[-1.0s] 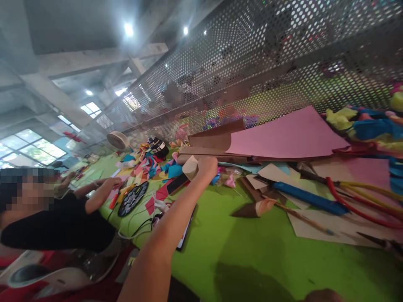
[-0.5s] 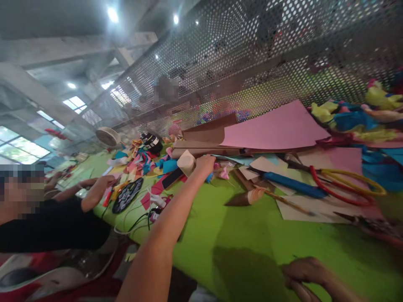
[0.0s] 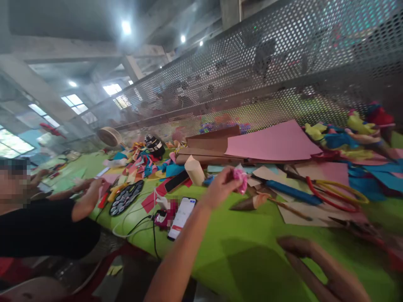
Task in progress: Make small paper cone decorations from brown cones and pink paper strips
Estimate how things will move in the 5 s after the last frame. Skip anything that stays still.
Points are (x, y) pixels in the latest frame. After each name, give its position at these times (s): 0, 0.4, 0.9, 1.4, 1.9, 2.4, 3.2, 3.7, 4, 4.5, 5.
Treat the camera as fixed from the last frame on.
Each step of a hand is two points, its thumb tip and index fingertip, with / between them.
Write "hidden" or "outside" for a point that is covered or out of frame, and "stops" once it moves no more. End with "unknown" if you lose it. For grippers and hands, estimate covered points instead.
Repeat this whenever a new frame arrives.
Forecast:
small plastic bag of bright pink clay: (240, 179) (248, 208) (243, 211) (243, 213) (241, 213) (240, 212) (243, 214) (243, 214) (243, 216) stops
left hand: (244, 179)/(240, 180) (257, 218)/(249, 207) (254, 224)/(246, 211) (255, 225)/(248, 213) (253, 222)/(251, 214) (252, 221)/(249, 215) (247, 217)/(246, 215) (250, 218)/(248, 217) (252, 219)/(247, 220) stops
right hand: (289, 261)/(280, 247) (263, 210)/(262, 204) (250, 211)/(251, 212) (257, 211)/(261, 217) (252, 212)/(254, 216) (254, 211)/(253, 213) (255, 214)/(250, 215) (253, 218)/(245, 213) (251, 219)/(246, 217) (251, 220)/(247, 220) (251, 219)/(248, 224)

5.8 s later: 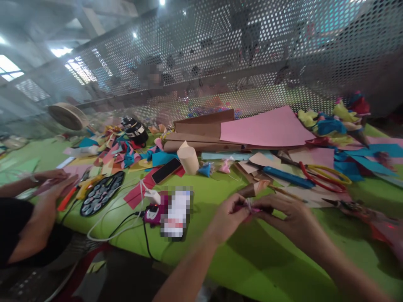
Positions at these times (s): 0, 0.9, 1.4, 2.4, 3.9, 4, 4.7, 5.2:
small plastic bag of bright pink clay: (248, 206) (249, 209) (249, 211) (238, 195) (249, 207) (249, 208) (248, 207) (244, 201)
small pink clay ball: hidden hidden hidden (267, 200) (259, 207) (258, 208) (261, 207) hidden
left hand: (259, 207)/(249, 210) (257, 207)/(250, 207) (260, 213)/(251, 212) (242, 194)/(240, 192) (260, 211)/(253, 209) (261, 210)/(252, 210) (256, 209)/(249, 211) (251, 199)/(247, 204)
right hand: (254, 209)/(249, 208) (254, 209)/(254, 207) (253, 211)/(256, 215) (267, 200)/(268, 200) (255, 207)/(253, 208) (255, 208)/(253, 208) (260, 208)/(260, 209) (271, 206)/(272, 208)

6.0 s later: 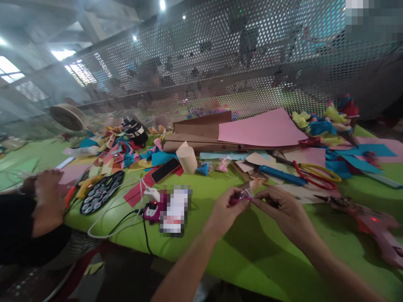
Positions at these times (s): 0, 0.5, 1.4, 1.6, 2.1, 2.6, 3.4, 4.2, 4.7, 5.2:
small plastic bag of bright pink clay: (241, 198) (235, 195) (216, 187) stops
small pink clay ball: hidden hidden hidden hidden hidden hidden (231, 215) (222, 215) stops
left hand: (254, 201)/(248, 198) (248, 196)/(245, 199) (214, 179)/(205, 167) (224, 178)/(214, 162) (249, 188)/(265, 175) (236, 196)/(248, 179) (213, 193)/(233, 188) (210, 194)/(224, 191) (212, 194)/(225, 191) (212, 197)/(223, 193)
right hand: (252, 197)/(253, 203) (255, 197)/(250, 200) (266, 186)/(257, 181) (265, 186)/(256, 177) (248, 213)/(239, 179) (227, 232)/(222, 192) (240, 210)/(232, 204) (261, 202)/(263, 192) (263, 204)/(268, 198) (268, 208)/(269, 202)

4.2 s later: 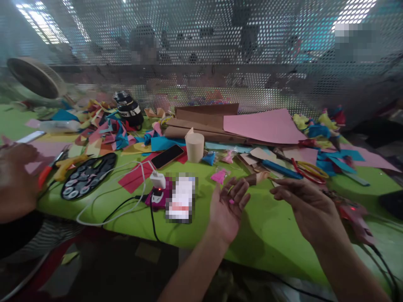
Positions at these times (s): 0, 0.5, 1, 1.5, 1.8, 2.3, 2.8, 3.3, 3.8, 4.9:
small pink clay ball: (232, 202) (232, 202) (228, 203) (226, 204) (227, 204) (227, 205) (231, 206) (241, 202) (246, 199) (260, 195)
left hand: (219, 182)/(234, 180) (221, 182)/(235, 180) (220, 186)/(232, 182) (219, 187)/(231, 184) (219, 187)/(231, 183) (220, 187)/(230, 180) (221, 185)/(235, 181) (229, 188)/(236, 185) (245, 198)/(243, 200) (268, 216)/(255, 221)
right hand: (279, 190)/(278, 181) (279, 192)/(280, 187) (282, 196)/(279, 191) (286, 200)/(278, 196) (285, 212)/(274, 210) unknown

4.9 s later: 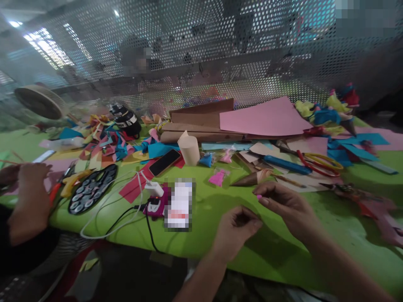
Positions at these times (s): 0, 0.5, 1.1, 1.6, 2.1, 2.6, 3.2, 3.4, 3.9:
small pink clay ball: (259, 197) (268, 191) (269, 194) (265, 202) (259, 207) (256, 212) (263, 214) hidden hidden
left hand: (269, 221)/(257, 226) (285, 240)/(274, 245) (250, 207)/(237, 209) (244, 202)/(244, 203) (241, 206)/(247, 205) (239, 209)/(246, 207) (237, 201)/(241, 202) (243, 203)/(245, 202) (242, 205)/(247, 205)
right hand: (258, 197)/(257, 196) (268, 189)/(264, 196) (268, 189)/(265, 199) (264, 198)/(261, 205) (258, 208)/(254, 210) (255, 212)/(254, 214) (262, 212)/(266, 220) (256, 214)/(256, 219) (255, 215)/(252, 220)

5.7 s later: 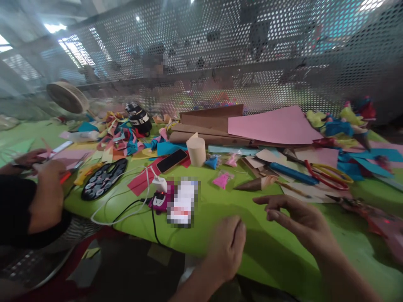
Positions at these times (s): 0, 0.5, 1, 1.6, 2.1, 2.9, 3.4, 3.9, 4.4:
small pink clay ball: (268, 211) (279, 201) (280, 200) (291, 199) hidden hidden hidden hidden (299, 176)
brown paper cone with peach swirl top: (256, 184) (256, 184) (256, 184) (256, 184) (257, 183) (253, 183) (254, 175) stops
left hand: (242, 223)/(244, 239) outside/(264, 301) (286, 289)/(274, 278) (283, 247)/(269, 245) (255, 170)/(255, 174) (252, 190)/(252, 180) (258, 185)/(255, 173) (260, 189)/(254, 175) (259, 189)/(253, 173)
right hand: (266, 210)/(268, 214) (282, 199)/(276, 198) (282, 202)/(281, 198) (294, 192)/(285, 202) (285, 179)/(280, 180) (304, 173)/(294, 180) (310, 175)/(296, 176) (306, 177)/(296, 175) (304, 178)/(294, 171)

